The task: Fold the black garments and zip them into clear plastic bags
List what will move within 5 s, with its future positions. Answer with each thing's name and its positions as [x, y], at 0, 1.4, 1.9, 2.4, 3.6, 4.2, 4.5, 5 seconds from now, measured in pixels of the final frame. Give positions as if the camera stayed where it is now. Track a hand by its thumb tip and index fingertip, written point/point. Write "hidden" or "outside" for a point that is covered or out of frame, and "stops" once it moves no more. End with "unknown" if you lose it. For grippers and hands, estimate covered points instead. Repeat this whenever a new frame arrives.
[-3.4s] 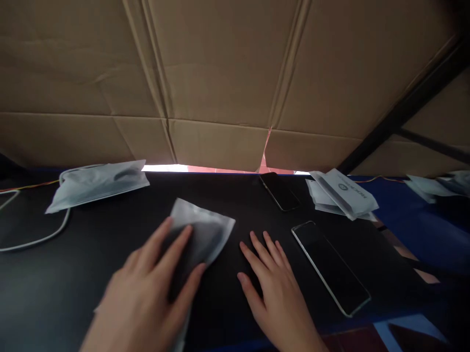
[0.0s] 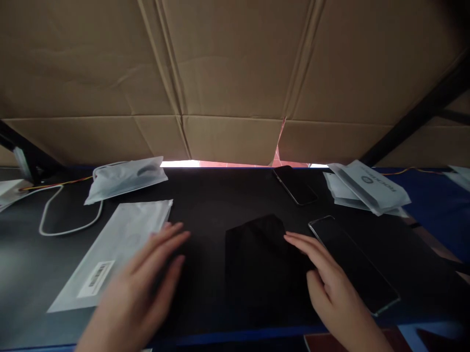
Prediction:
black garment: [261, 269] [225, 261] [206, 262] [214, 266] [211, 253] [218, 255] [219, 257] [223, 260]
left hand: [181, 262]/[189, 238] [200, 267]/[194, 256] unknown
right hand: [309, 267]/[286, 239] [286, 266]/[276, 246] [290, 267]/[279, 248] [302, 283]/[291, 271] [281, 268]/[274, 261] [278, 267]/[268, 244] [272, 273]/[261, 246] [254, 236]/[251, 212]

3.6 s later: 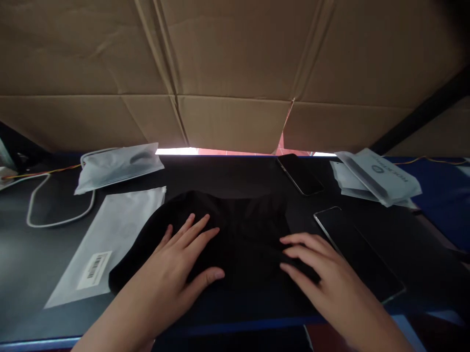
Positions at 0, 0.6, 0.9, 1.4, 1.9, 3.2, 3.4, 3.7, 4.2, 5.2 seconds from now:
black garment: [211, 244] [219, 247] [220, 248] [225, 251] [229, 255] [223, 235] [221, 237] [221, 236] [222, 234] [251, 241]
left hand: [218, 261]/[220, 231] [214, 256]/[217, 225] [219, 268]/[222, 224] [234, 228]/[226, 197] [207, 188]/[212, 180] [204, 230]/[214, 225] [210, 229]/[236, 214] [209, 234]/[240, 219] [150, 234]/[146, 236] [241, 244]/[240, 210]
right hand: [286, 260]/[278, 252] [283, 259]/[272, 235] [276, 264]/[265, 237] [257, 226]/[253, 202] [279, 189]/[271, 186] [294, 236]/[293, 224] [279, 232]/[276, 210] [272, 239]/[261, 218] [286, 253]/[284, 221] [289, 252]/[287, 219]

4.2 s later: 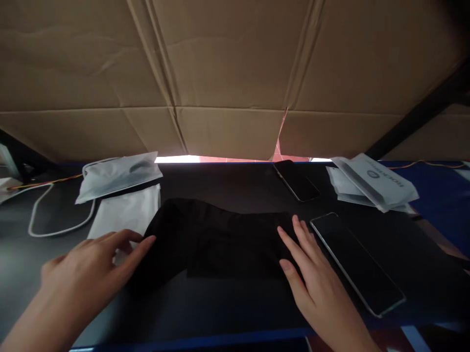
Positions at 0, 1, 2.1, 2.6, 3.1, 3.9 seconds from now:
frosted plastic zip bag with barcode label: [123, 220] [123, 220] [123, 220] [123, 220] [182, 230] [207, 244]
black garment: [217, 242] [245, 250] [255, 249] [252, 254] stops
left hand: [145, 243]/[142, 245] [235, 253]/[234, 219] [294, 255]/[281, 231] [195, 218]/[190, 202] [180, 250]/[183, 251] [194, 245]/[196, 241]
right hand: [281, 261]/[278, 229] [283, 260]/[281, 227] [310, 252]/[298, 228] [301, 253]/[290, 230] [278, 277]/[257, 264] [228, 269]/[213, 269]

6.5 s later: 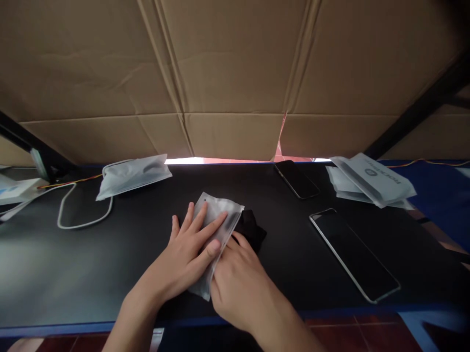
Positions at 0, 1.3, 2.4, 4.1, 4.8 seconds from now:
frosted plastic zip bag with barcode label: [209, 242] [204, 258] [208, 271] [131, 246] [112, 254]
black garment: [241, 237] [213, 253] [206, 273] [137, 246] [123, 251]
left hand: [218, 240]/[224, 215] [212, 246]/[220, 215] [238, 218]/[240, 220] [143, 244]/[151, 218] [210, 258]/[209, 221]
right hand: [203, 267]/[191, 238] [195, 288]/[188, 282] [247, 217]/[241, 220] [246, 269]/[241, 239] [247, 269]/[241, 240]

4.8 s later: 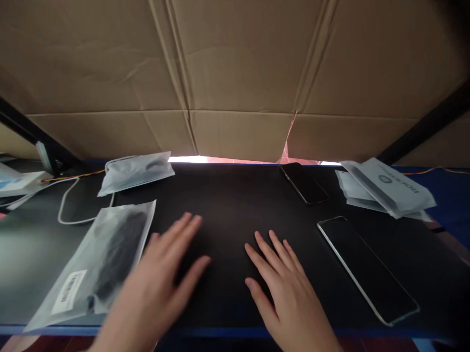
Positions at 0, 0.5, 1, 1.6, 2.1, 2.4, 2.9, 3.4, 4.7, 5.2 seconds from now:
frosted plastic zip bag with barcode label: [103, 259] [140, 248] [195, 252] [190, 256] [209, 277] [214, 269] [213, 263] [124, 249] [115, 240] [115, 240]
black garment: [116, 256] [144, 248] [199, 254] [197, 252] [218, 272] [219, 265] [219, 261] [254, 252] [217, 247] [219, 248]
left hand: [209, 264]/[210, 225] [161, 248]/[152, 213] [186, 283]/[208, 243] [189, 304]/[214, 294] [217, 336]/[239, 330] [213, 297]/[225, 258] [217, 283]/[219, 239] [133, 261]/[137, 228] unknown
right hand: [249, 277]/[243, 245] [248, 279]/[242, 246] [251, 278]/[243, 250] [229, 297]/[217, 291] [260, 225]/[252, 226] [254, 265]/[248, 246] [240, 266]/[230, 269] [288, 249]/[282, 229] [283, 255]/[270, 236] [285, 254]/[271, 236]

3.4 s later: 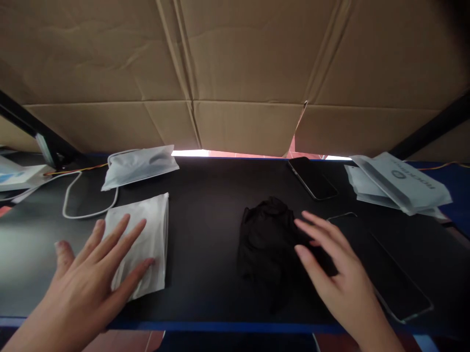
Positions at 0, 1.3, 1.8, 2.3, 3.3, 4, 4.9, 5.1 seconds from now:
frosted plastic zip bag with barcode label: [134, 242] [129, 232] stops
black garment: [268, 249] [228, 243] [230, 244] [232, 257] [223, 243] [229, 255] [239, 254] [241, 254]
right hand: [301, 247]/[295, 226] [295, 253]/[281, 233] [296, 252]/[282, 233] [312, 258]/[293, 243] [294, 248]/[287, 246] [264, 257]/[259, 223] [282, 199]/[275, 188] [286, 194]/[277, 189]

